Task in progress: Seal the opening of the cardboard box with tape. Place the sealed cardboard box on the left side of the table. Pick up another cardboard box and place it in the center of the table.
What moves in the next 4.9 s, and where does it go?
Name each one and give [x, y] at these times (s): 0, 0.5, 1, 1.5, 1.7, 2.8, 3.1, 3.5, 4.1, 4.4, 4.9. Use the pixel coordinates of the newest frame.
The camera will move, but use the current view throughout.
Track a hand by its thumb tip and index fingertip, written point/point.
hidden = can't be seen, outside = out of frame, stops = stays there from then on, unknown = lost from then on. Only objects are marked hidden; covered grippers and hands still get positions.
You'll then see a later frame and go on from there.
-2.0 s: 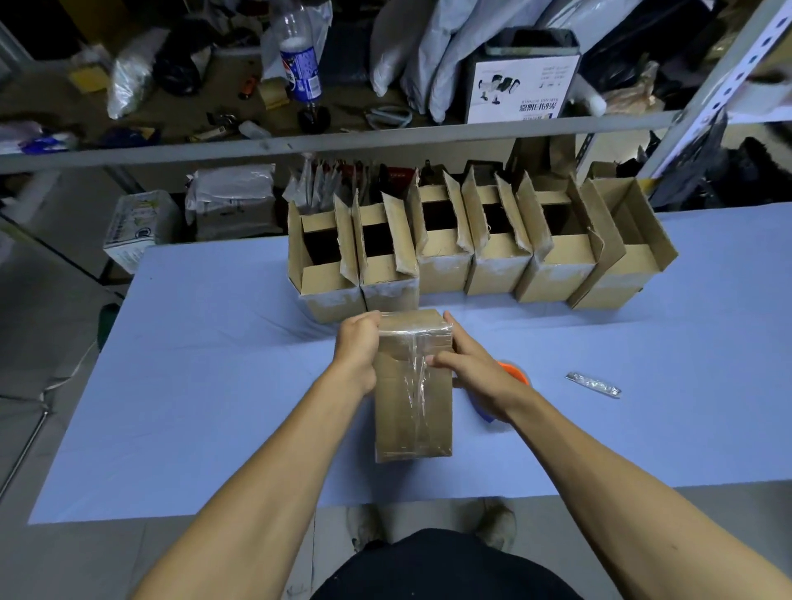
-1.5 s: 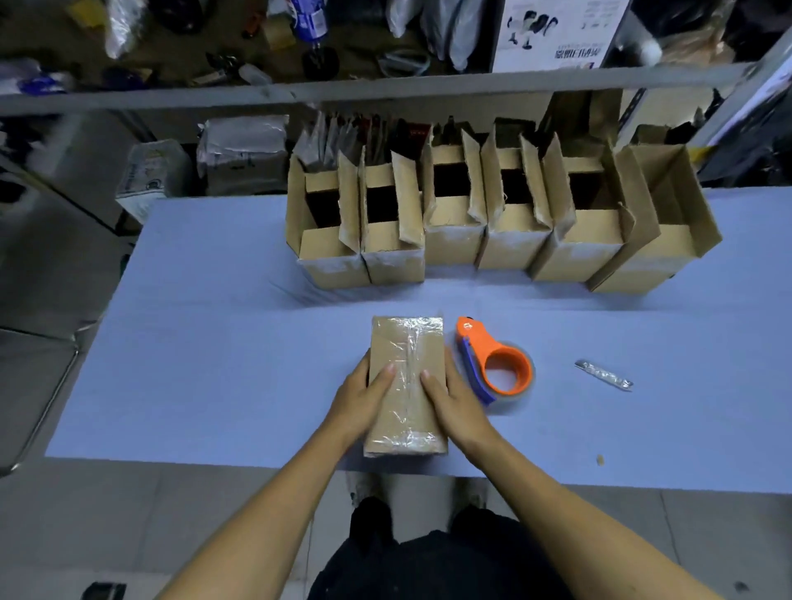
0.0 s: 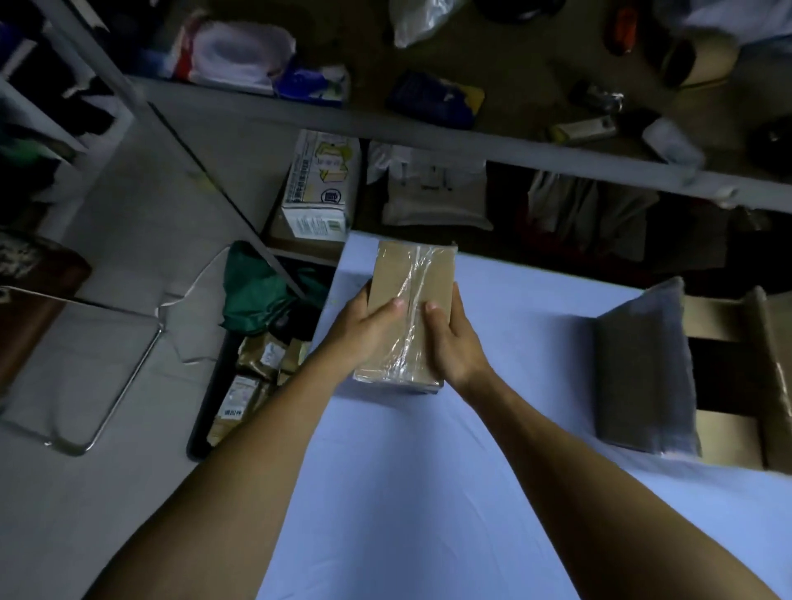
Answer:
small brown cardboard box: [693, 377] [693, 377] [709, 398] [725, 492] [742, 593] outside outside outside outside outside hidden
orange and blue tape dispenser: outside outside outside outside outside outside outside outside outside outside [771, 577]
left hand: [403, 299]/[406, 290] [422, 290]/[400, 228] [719, 446]/[720, 373] [682, 530]/[742, 476] outside outside/[749, 592] outside outside outside outside outside
right hand: [430, 297]/[441, 277] [469, 306]/[495, 272] outside outside/[790, 541] outside outside outside outside outside outside outside

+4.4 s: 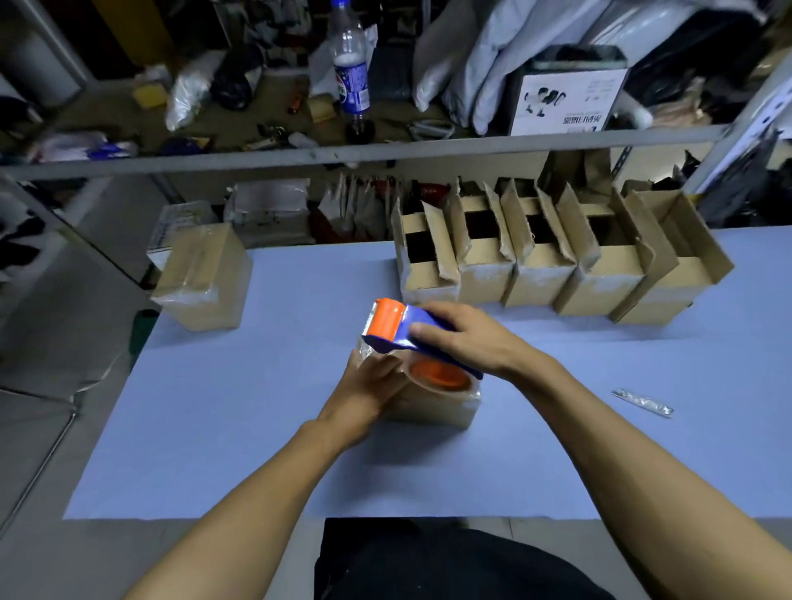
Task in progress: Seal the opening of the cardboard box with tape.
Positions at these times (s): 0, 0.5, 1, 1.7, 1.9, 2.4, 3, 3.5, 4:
small brown cardboard box: [421, 390] [407, 360] [407, 360] [407, 360] [407, 360] [407, 360] [407, 360] [407, 360] [441, 336]
orange and blue tape dispenser: [421, 341] [415, 350] [416, 331] [416, 324] [423, 329] [413, 329] [414, 338] [418, 338] [426, 334]
left hand: [415, 384]/[417, 357] [367, 330]/[380, 339] [368, 329]/[377, 328] [361, 329]/[372, 329] [369, 341]/[379, 338] [359, 339]/[372, 343] [345, 372]/[351, 369] [362, 375]/[373, 372] [392, 358]/[386, 366]
right hand: [413, 333]/[411, 326] [414, 361]/[408, 333] [417, 339]/[401, 311] [416, 332]/[400, 306] [424, 334]/[411, 311] [411, 329]/[382, 289] [409, 338]/[377, 297] [413, 338]/[381, 299] [426, 333]/[397, 295]

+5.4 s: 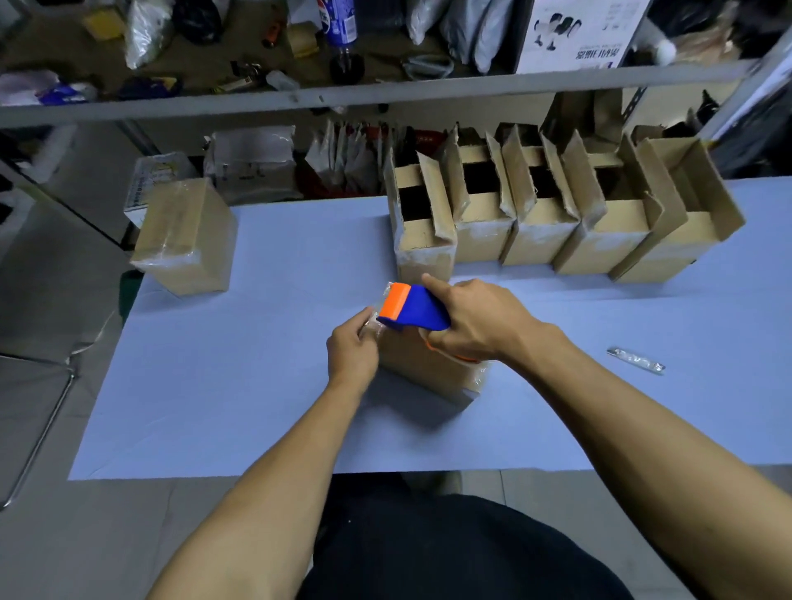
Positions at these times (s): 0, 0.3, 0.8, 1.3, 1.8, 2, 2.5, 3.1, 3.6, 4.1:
small brown cardboard box: [428, 359] [424, 374] [375, 372] [398, 376] [419, 382] [427, 383] [418, 381] [419, 390] [425, 396] [427, 390]
orange and blue tape dispenser: [421, 310] [420, 324] [402, 339] [461, 387] [480, 400] [484, 400] [483, 398] [520, 423] [526, 429] [517, 424]
left hand: [368, 328]/[380, 310] [365, 332]/[368, 317] [336, 335]/[341, 319] [343, 332]/[346, 318] [346, 338]/[348, 316] [383, 352]/[371, 303] [419, 430]/[427, 335] [446, 437]/[454, 352] [461, 448]/[475, 366] [484, 385]/[467, 351]
right hand: [421, 317]/[422, 262] [421, 332]/[424, 273] [404, 350]/[409, 289] [466, 409]/[471, 339] [485, 421]/[491, 355] [491, 420]/[494, 354] [490, 416]/[495, 352] [525, 443]/[530, 379] [532, 450]/[537, 388] [507, 445]/[525, 408]

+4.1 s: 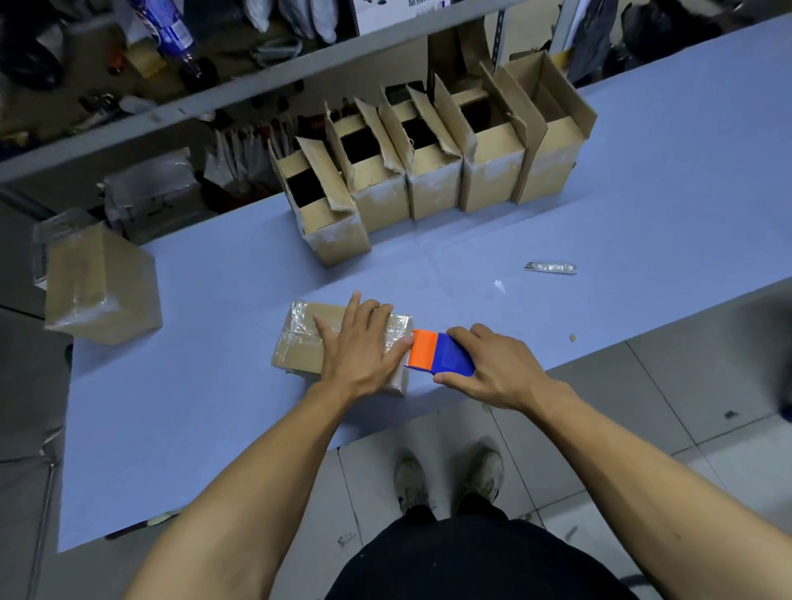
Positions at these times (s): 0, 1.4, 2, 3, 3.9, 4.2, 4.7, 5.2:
small brown cardboard box: [343, 348] [387, 396] [387, 393] [387, 393] [387, 393] [380, 393] [387, 390] [389, 388]
orange and blue tape dispenser: [444, 354] [447, 311] [402, 279] [409, 293] [432, 310] [431, 315] [431, 312] [478, 314]
left hand: [406, 330]/[389, 306] [382, 308]/[355, 329] [357, 264]/[377, 281] [325, 293]/[336, 302] [337, 321]/[349, 331] [349, 316]/[319, 328] [424, 363]/[376, 304] [422, 360]/[377, 303]
right hand: [437, 374]/[450, 338] [447, 334]/[450, 297] [407, 311]/[401, 263] [420, 314]/[403, 263] [441, 326]/[438, 297] [440, 330]/[439, 303] [442, 328]/[439, 300] [481, 330]/[476, 284]

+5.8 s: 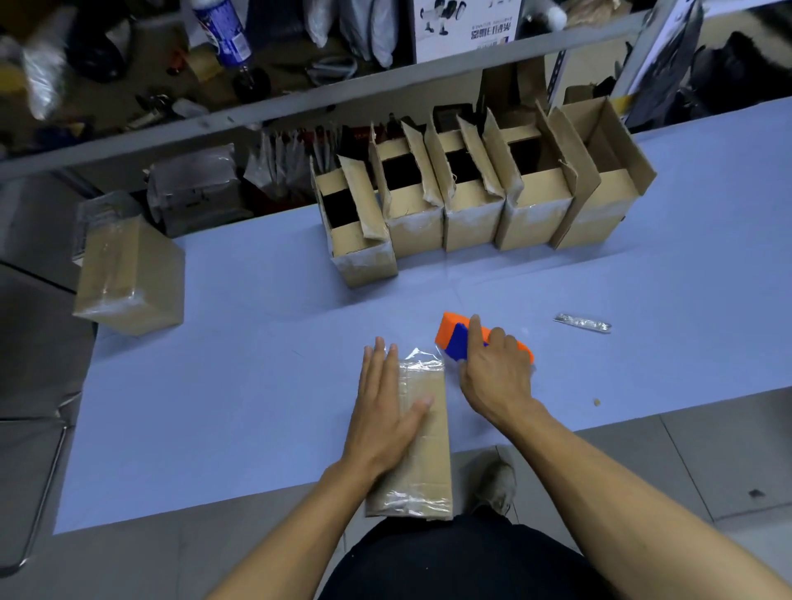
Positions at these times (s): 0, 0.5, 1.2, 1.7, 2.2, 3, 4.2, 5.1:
small brown cardboard box: [412, 437] [404, 436] [397, 428] [346, 356] [341, 360] [336, 377] [357, 401] [352, 411]
orange and blue tape dispenser: [476, 341] [475, 353] [475, 353] [475, 353] [475, 353] [475, 353] [431, 327] [339, 317]
left hand: [428, 391]/[386, 343] [376, 358]/[368, 355] [359, 343]/[361, 359] [336, 327]/[312, 306] [305, 334]/[306, 327] [276, 414]/[294, 374] [372, 379]/[361, 349] [312, 309]/[317, 305]
right hand: [464, 362]/[479, 316] [445, 357]/[440, 357] [410, 336]/[412, 350] [354, 318]/[373, 292] [347, 312]/[375, 274] [392, 332]/[386, 332] [448, 344]/[448, 315] [355, 345]/[356, 300]

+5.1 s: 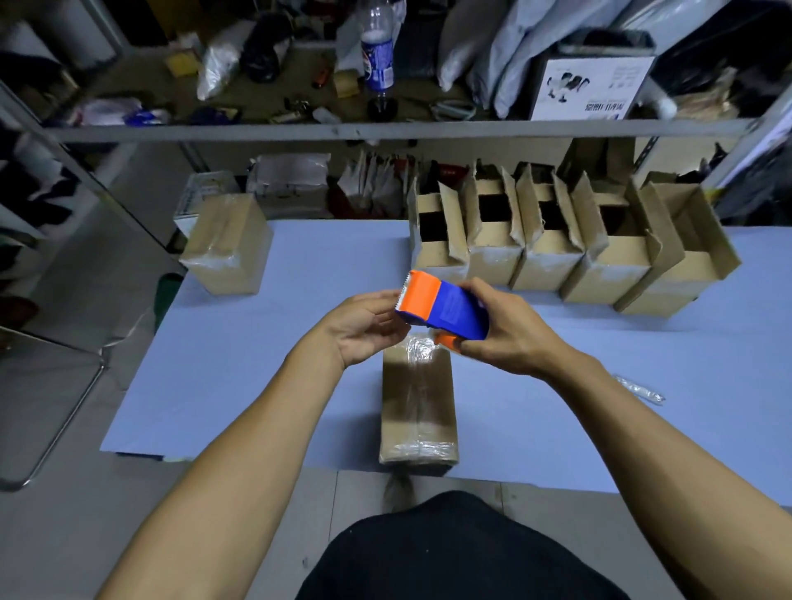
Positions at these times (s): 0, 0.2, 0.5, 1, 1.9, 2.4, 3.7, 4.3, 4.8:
small brown cardboard box: [418, 403] [418, 403] [418, 403] [418, 403] [427, 394] [424, 393] [422, 393] [411, 395] [391, 315]
orange and blue tape dispenser: [443, 309] [439, 311] [442, 319] [476, 324] [476, 326] [494, 331] [489, 349] [479, 349] [479, 349]
left hand: [408, 300]/[414, 297] [402, 305]/[407, 304] [389, 315]/[397, 315] [368, 330]/[372, 330] [449, 352]/[424, 322] [453, 374]/[423, 319] [392, 342]/[382, 322] [390, 332]/[394, 338] [372, 282]/[370, 287]
right hand: [443, 340]/[453, 301] [446, 340]/[451, 305] [450, 348]/[456, 314] [480, 348]/[487, 321] [480, 348]/[493, 325] [494, 357]/[499, 332] [471, 362]/[469, 344] [440, 330]/[436, 337] [421, 269]/[423, 282]

